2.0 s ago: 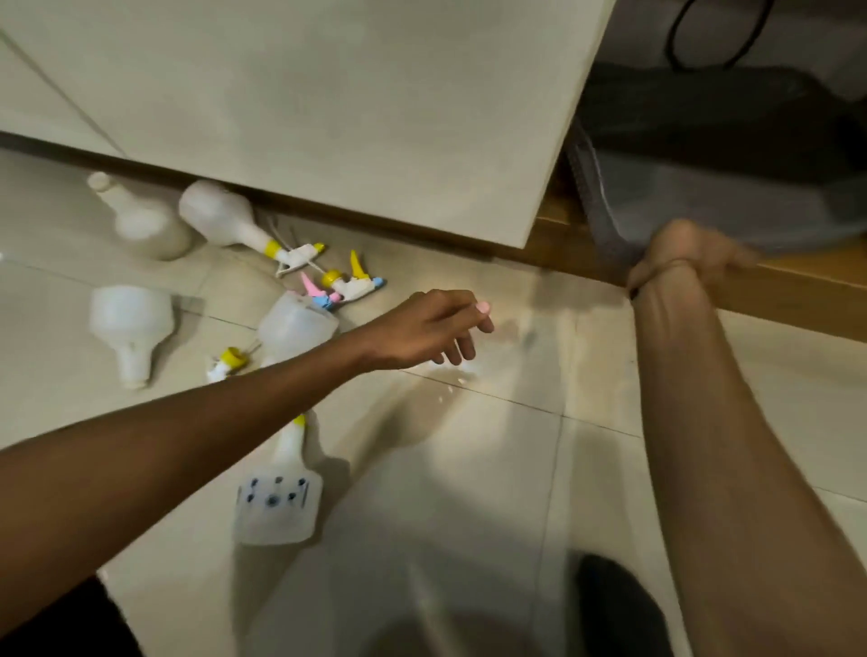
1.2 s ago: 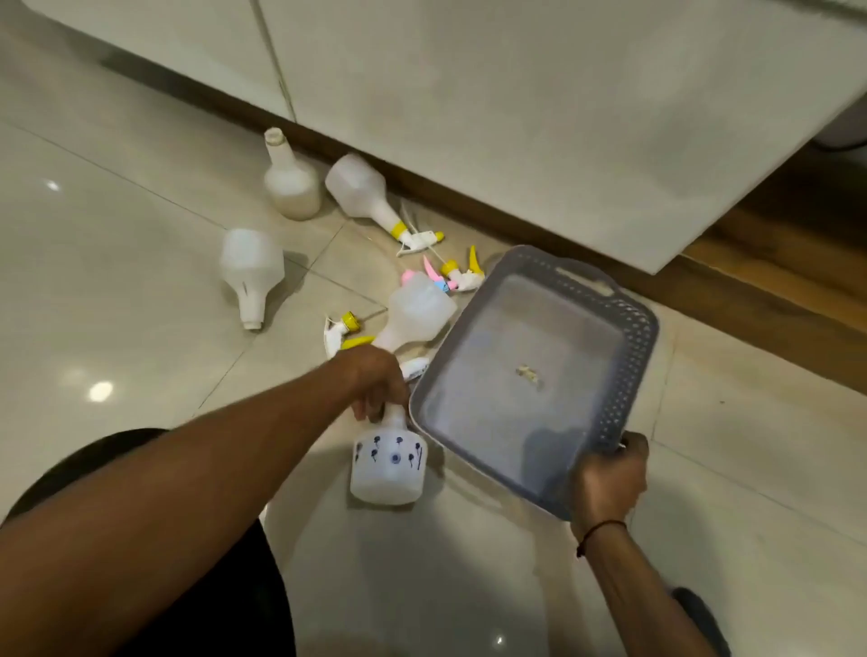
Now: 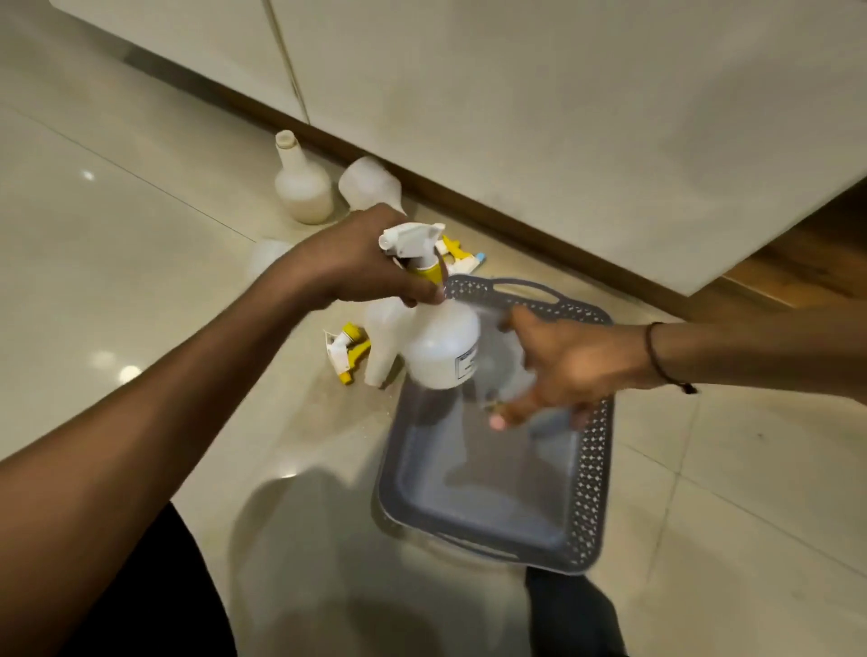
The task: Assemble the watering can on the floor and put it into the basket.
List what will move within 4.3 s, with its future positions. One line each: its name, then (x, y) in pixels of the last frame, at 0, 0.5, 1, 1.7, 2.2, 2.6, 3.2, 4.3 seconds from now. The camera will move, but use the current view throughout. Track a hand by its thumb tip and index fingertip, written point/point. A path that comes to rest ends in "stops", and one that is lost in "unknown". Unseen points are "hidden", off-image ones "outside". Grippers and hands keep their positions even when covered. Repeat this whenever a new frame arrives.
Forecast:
white spray bottle with blue pattern: (438, 325) (483, 301) (482, 327) (476, 338) stops
translucent white bottle: (386, 332) (386, 332) (397, 325) (321, 237) (255, 249) (208, 226) (244, 223) (296, 219)
yellow and white spray head: (345, 352) (345, 352) (345, 352) (345, 352) (341, 360) (315, 255) (466, 65) (450, 112)
left hand: (439, 298)/(421, 286) (471, 301)/(477, 250) (425, 320)/(400, 283) (309, 195)/(301, 229) (228, 206)/(239, 240) (175, 190)/(203, 224) (214, 189)/(243, 222) (266, 190)/(299, 221)
right hand: (491, 432)/(486, 335) (461, 342)/(499, 286) (483, 385)/(507, 312) (399, 347)/(385, 327) (355, 337)/(340, 325) (344, 282)/(324, 251) (417, 80)/(407, 77) (429, 109)/(403, 114)

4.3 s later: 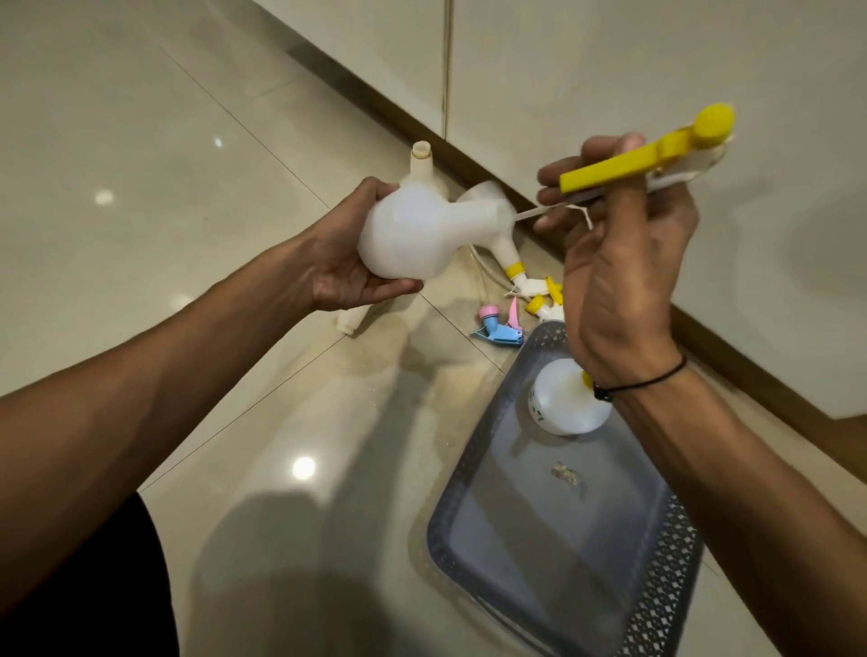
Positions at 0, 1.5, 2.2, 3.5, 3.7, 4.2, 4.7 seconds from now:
translucent white bottle: (425, 230) (482, 232) (490, 226) (559, 246) (584, 237) (731, 249) (661, 421)
yellow and white spray head: (650, 163) (634, 239) (650, 219) (730, 215) (782, 220) outside (715, 412)
left hand: (406, 196)/(422, 232) (466, 293)/(466, 179) (443, 170)/(476, 223) (546, 247)/(536, 247) (568, 248)/(556, 241) (616, 273)/(614, 225) (530, 293)/(535, 285)
right hand: (625, 155)/(587, 154) (575, 222)/(547, 235) (589, 207)/(567, 215) (660, 211)/(639, 226) (698, 203)/(675, 223) (843, 208)/(824, 232) (671, 406)/(691, 404)

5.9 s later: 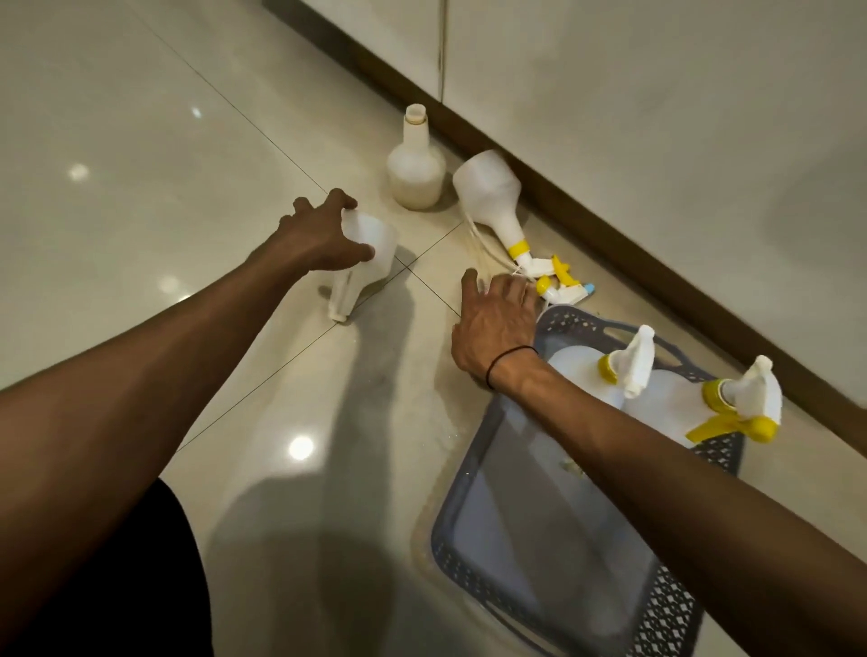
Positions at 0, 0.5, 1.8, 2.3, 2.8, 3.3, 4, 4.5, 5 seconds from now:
translucent white bottle: (360, 257) (346, 261) (422, 250) (445, 248) (455, 226) (458, 221) (415, 249) (423, 249) (424, 256)
blue and pink spray head: hidden hidden (462, 363) (486, 367) (507, 354) (522, 349) (527, 328) (524, 352) (537, 330)
left hand: (373, 254)/(347, 204) (375, 230)/(310, 223) (445, 211)/(406, 240) (464, 206)/(409, 216) (452, 211)/(432, 201) (428, 178)/(441, 179) (404, 164)/(441, 208) (411, 194)/(445, 190) (413, 185)/(436, 247)
right hand: (466, 330)/(481, 279) (476, 334)/(461, 280) (441, 334)/(485, 284) (486, 311)/(532, 290) (507, 295)/(518, 295) (514, 291)/(520, 297) (498, 296)/(507, 301) (500, 304)/(501, 313) (508, 303)/(518, 301)

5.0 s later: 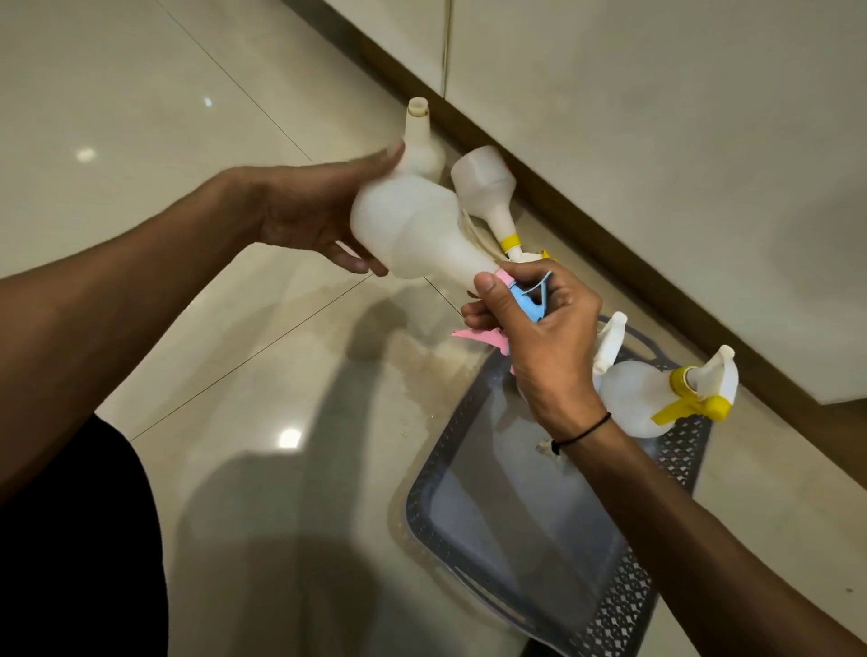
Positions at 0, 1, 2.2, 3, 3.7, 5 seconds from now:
translucent white bottle: (413, 230) (456, 294) (507, 426) stops
blue and pink spray head: (516, 307) (584, 304) (558, 419) stops
yellowed cream bottle: (419, 146) (419, 146) (419, 146) (419, 146) (426, 163) (431, 238)
white and yellow spray head with blue tip: (560, 274) (560, 274) (560, 274) (518, 262) (519, 238) (654, 269)
left hand: (405, 161)/(427, 226) (400, 351)/(470, 270) (429, 279)/(429, 266) (400, 233)/(393, 203) (444, 134)/(421, 124) (465, 220)/(450, 190)
right hand: (489, 278)/(499, 279) (524, 286)/(558, 311) (488, 344)/(553, 302) (513, 284)/(530, 244) (508, 253)/(530, 228) (656, 248)/(623, 224)

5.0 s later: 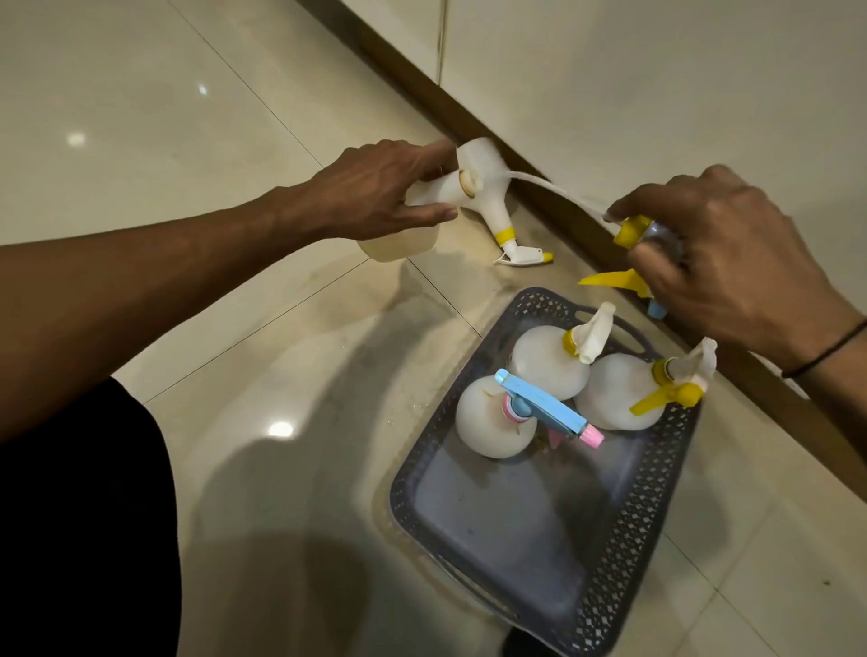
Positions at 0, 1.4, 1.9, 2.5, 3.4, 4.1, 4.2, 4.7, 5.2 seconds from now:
yellowed cream bottle: (413, 210) (469, 241) (496, 205) (457, 184) (475, 195) (453, 304) (459, 368) (487, 508) (495, 504)
white and yellow spray head with blue tip: (643, 257) (576, 236) (589, 225) (602, 216) (623, 226) (589, 259) (572, 300) (511, 523) (538, 518)
left hand: (456, 206)/(442, 176) (512, 251)/(507, 216) (541, 234)/(527, 164) (396, 190)/(467, 142) (439, 197)/(475, 171) (382, 309)/(455, 290) (392, 321)/(450, 302) (417, 271)/(424, 270) (430, 256)/(433, 261)
right hand: (645, 236)/(614, 212) (530, 238)/(552, 225) (528, 215)/(569, 228) (543, 199)/(570, 216) (568, 207)/(592, 225) (540, 286)/(584, 273) (523, 339)/(578, 319) (511, 547)/(506, 518) (486, 544)/(528, 505)

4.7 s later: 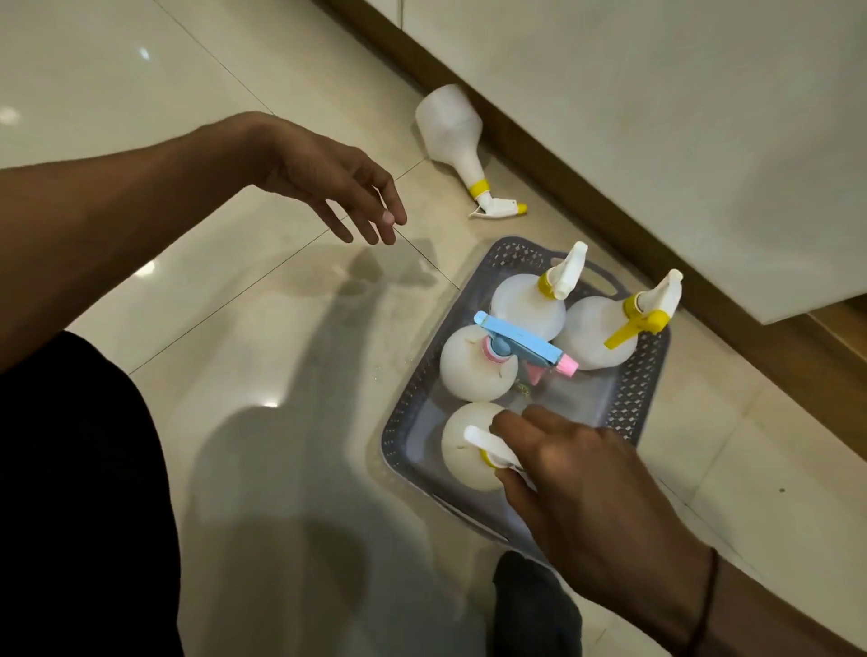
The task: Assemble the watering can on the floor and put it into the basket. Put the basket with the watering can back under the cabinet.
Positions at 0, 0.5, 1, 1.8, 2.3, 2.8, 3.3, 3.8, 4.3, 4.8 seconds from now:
white and yellow spray head with blue tip: (496, 450) (521, 446) stops
plain white spray bottle with yellow collar: (455, 140) (455, 140) (455, 140) (444, 138) (453, 146) (813, 157) (768, 455) (601, 401) (594, 393) (564, 382)
left hand: (392, 223)/(399, 224) (404, 208)/(408, 214) (434, 182)/(433, 189) (401, 176)/(400, 151) (479, 186)/(480, 134) outside (794, 452)/(788, 405) (633, 396)/(642, 373) (650, 217)/(620, 222) (457, 339)/(448, 331)
right hand: (497, 470)/(491, 446) (473, 466)/(511, 429) (412, 192)/(449, 188) (453, 200)/(472, 182) (454, 83)/(494, 97) unknown

